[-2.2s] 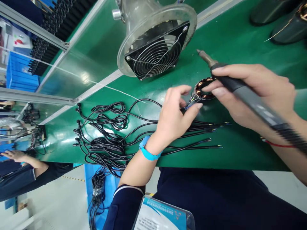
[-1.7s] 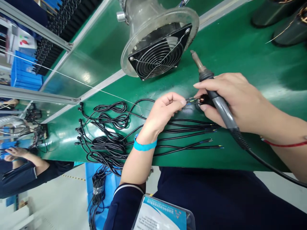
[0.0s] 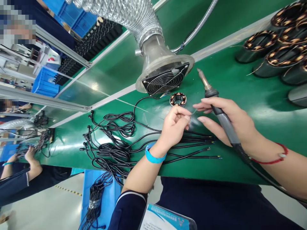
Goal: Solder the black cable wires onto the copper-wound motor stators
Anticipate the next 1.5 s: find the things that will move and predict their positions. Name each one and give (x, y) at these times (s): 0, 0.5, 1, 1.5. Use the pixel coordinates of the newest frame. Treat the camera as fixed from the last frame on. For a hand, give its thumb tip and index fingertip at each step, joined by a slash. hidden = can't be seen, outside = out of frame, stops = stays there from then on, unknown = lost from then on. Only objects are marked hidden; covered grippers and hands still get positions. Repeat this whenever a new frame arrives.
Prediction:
soldering iron: (221, 115) (224, 116) (228, 118) (231, 119)
copper-wound motor stator: (298, 96) (255, 109) (228, 117) (210, 122)
thin silver solder wire: (130, 104) (127, 106) (126, 108) (115, 99)
left hand: (194, 115)/(187, 115) (194, 129)/(194, 133) (195, 122)/(195, 120) (193, 117)/(194, 123)

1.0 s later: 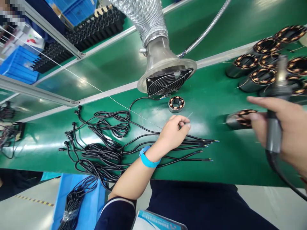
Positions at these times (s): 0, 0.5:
copper-wound motor stator: (220, 122) (204, 126)
thin silver solder wire: (122, 105) (111, 94)

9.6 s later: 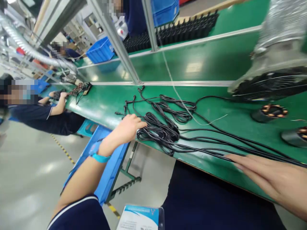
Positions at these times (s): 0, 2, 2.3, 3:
black power cable: (166, 135) (199, 130) (220, 129) (235, 130)
thin silver solder wire: (177, 93) (229, 74) (250, 68) (274, 72)
left hand: (135, 128)/(145, 128) (293, 145)/(288, 144) outside/(299, 144) outside

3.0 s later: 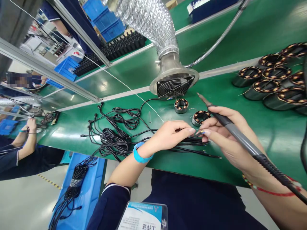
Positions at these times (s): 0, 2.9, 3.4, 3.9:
soldering iron: (229, 125) hidden (208, 121) hidden
black power cable: (134, 136) (140, 131) stops
thin silver solder wire: (134, 93) (136, 102) stops
left hand: (197, 129)/(190, 139) (181, 118)/(177, 121) (181, 118)/(178, 121) (179, 117)/(178, 119)

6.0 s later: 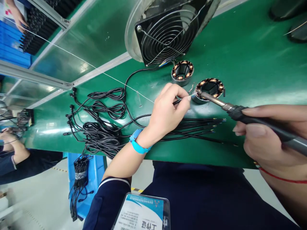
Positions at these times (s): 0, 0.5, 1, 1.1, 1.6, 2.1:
soldering iron: (254, 120) (253, 109) (251, 94) (248, 98) (232, 101) (237, 96)
thin silver solder wire: (115, 80) (119, 81) (118, 80) (117, 80) (117, 81) (118, 70)
left hand: (186, 96)/(184, 102) (189, 94)/(185, 101) (188, 95)/(186, 101) (188, 94)/(186, 101) (188, 96)/(188, 102) (194, 99)/(196, 101)

